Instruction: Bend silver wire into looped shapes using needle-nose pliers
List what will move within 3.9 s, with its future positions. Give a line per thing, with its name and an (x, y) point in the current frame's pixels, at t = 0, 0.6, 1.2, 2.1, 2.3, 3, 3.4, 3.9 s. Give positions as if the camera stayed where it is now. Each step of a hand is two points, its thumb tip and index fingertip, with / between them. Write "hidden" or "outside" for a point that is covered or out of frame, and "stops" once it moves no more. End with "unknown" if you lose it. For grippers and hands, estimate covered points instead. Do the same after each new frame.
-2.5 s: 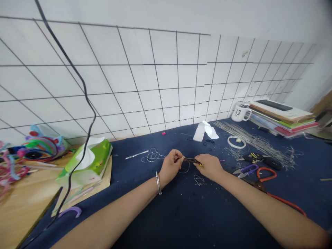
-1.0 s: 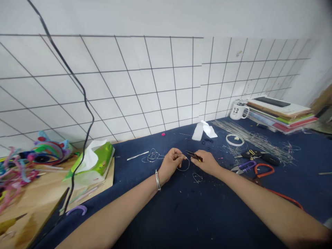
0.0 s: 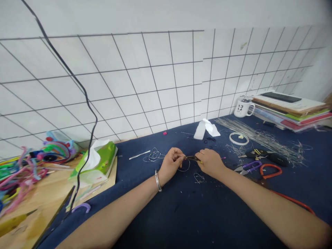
round silver wire loop: (184, 164) (183, 164) (182, 166) (180, 168) (179, 169) (183, 168) (188, 172) (187, 168)
left hand: (185, 157)/(182, 154) (184, 157)/(182, 156) (184, 159)/(182, 156) (186, 163)/(184, 159) (186, 164)/(184, 159) (186, 161)/(184, 158) (191, 164)/(189, 161) (185, 158)/(189, 160)
right hand: (198, 160)/(199, 160) (198, 161)/(199, 161) (198, 162)/(199, 161) (200, 163)/(199, 163) (200, 164)/(199, 163) (195, 162)/(196, 160) (192, 164)/(194, 164) (194, 159)/(195, 161)

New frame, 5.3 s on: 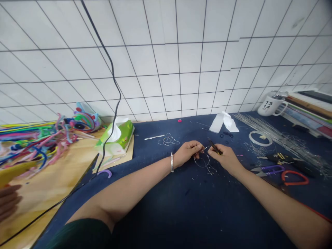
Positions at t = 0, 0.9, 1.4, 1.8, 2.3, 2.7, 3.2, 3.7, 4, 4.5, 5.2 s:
needle-nose pliers with yellow and black handles: (216, 148) (217, 147) (232, 138) (218, 138) (201, 147) (203, 148) (204, 148) (203, 149) (204, 150) (207, 162) (211, 142)
round silver wire loop: (202, 159) (203, 159) (220, 145) (194, 148) (190, 154) (192, 155) (194, 157) (195, 158) (193, 158) (188, 147) (192, 153)
small bent silver wire piece: (212, 169) (212, 169) (212, 169) (212, 169) (212, 169) (212, 169) (212, 169) (212, 169) (212, 169) (211, 171) (205, 150)
left hand: (202, 146)/(204, 150) (206, 152)/(206, 151) (223, 141)/(223, 143) (196, 140)/(196, 142) (192, 144)/(193, 146) (193, 146)/(193, 146) (194, 149)/(194, 149) (194, 146)/(193, 149) (192, 146)/(191, 149) (183, 138)/(184, 141) (190, 141)/(189, 145)
right hand: (211, 151)/(211, 153) (212, 150)/(211, 152) (226, 138)/(225, 140) (213, 142)/(211, 143) (199, 151)/(198, 151) (201, 153)/(199, 151) (202, 152)/(201, 152) (201, 152)/(202, 155) (202, 154)/(203, 155) (211, 167)/(211, 166) (208, 146)/(205, 144)

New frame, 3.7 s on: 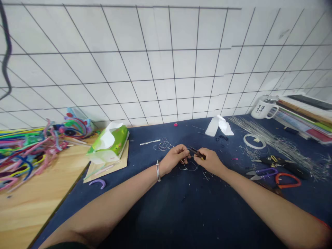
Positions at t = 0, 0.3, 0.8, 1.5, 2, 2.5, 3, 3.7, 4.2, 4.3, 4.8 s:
needle-nose pliers with yellow and black handles: (198, 154) (199, 155) (203, 167) (206, 147) (205, 148) (205, 145) (203, 150) (200, 154) (200, 156) (200, 155) (203, 150)
round silver wire loop: (191, 163) (189, 164) (183, 152) (188, 158) (190, 163) (190, 164) (191, 165) (189, 165) (190, 166) (189, 166) (193, 165)
small bent silver wire piece: (207, 174) (207, 174) (207, 176) (200, 154) (198, 158) (196, 157) (198, 161) (194, 162) stops
left hand: (189, 152)/(188, 154) (188, 151)/(187, 154) (178, 143)/(179, 146) (185, 147)/(185, 150) (190, 151)/(188, 154) (190, 152)/(189, 155) (190, 152)/(189, 155) (190, 152)/(188, 155) (190, 153)/(188, 156) (190, 153)/(188, 155) (193, 158)/(189, 156)
right hand: (197, 157)/(198, 160) (198, 159)/(198, 160) (206, 173)/(207, 171) (204, 151)/(200, 149) (203, 152)/(201, 151) (204, 150)/(203, 149) (204, 151)/(201, 149) (202, 156)/(198, 154) (201, 158)/(197, 156) (202, 157)/(198, 155) (202, 153)/(201, 152)

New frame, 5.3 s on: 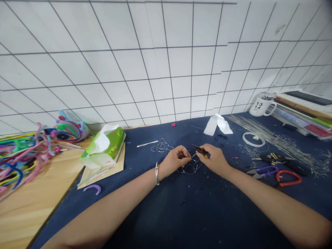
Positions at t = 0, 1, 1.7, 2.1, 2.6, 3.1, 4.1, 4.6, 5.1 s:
round silver wire loop: (190, 166) (190, 167) (187, 158) (187, 161) stops
left hand: (192, 159)/(187, 155) (190, 160)/(191, 161) (184, 153)/(185, 154) (187, 155)/(187, 156) stops

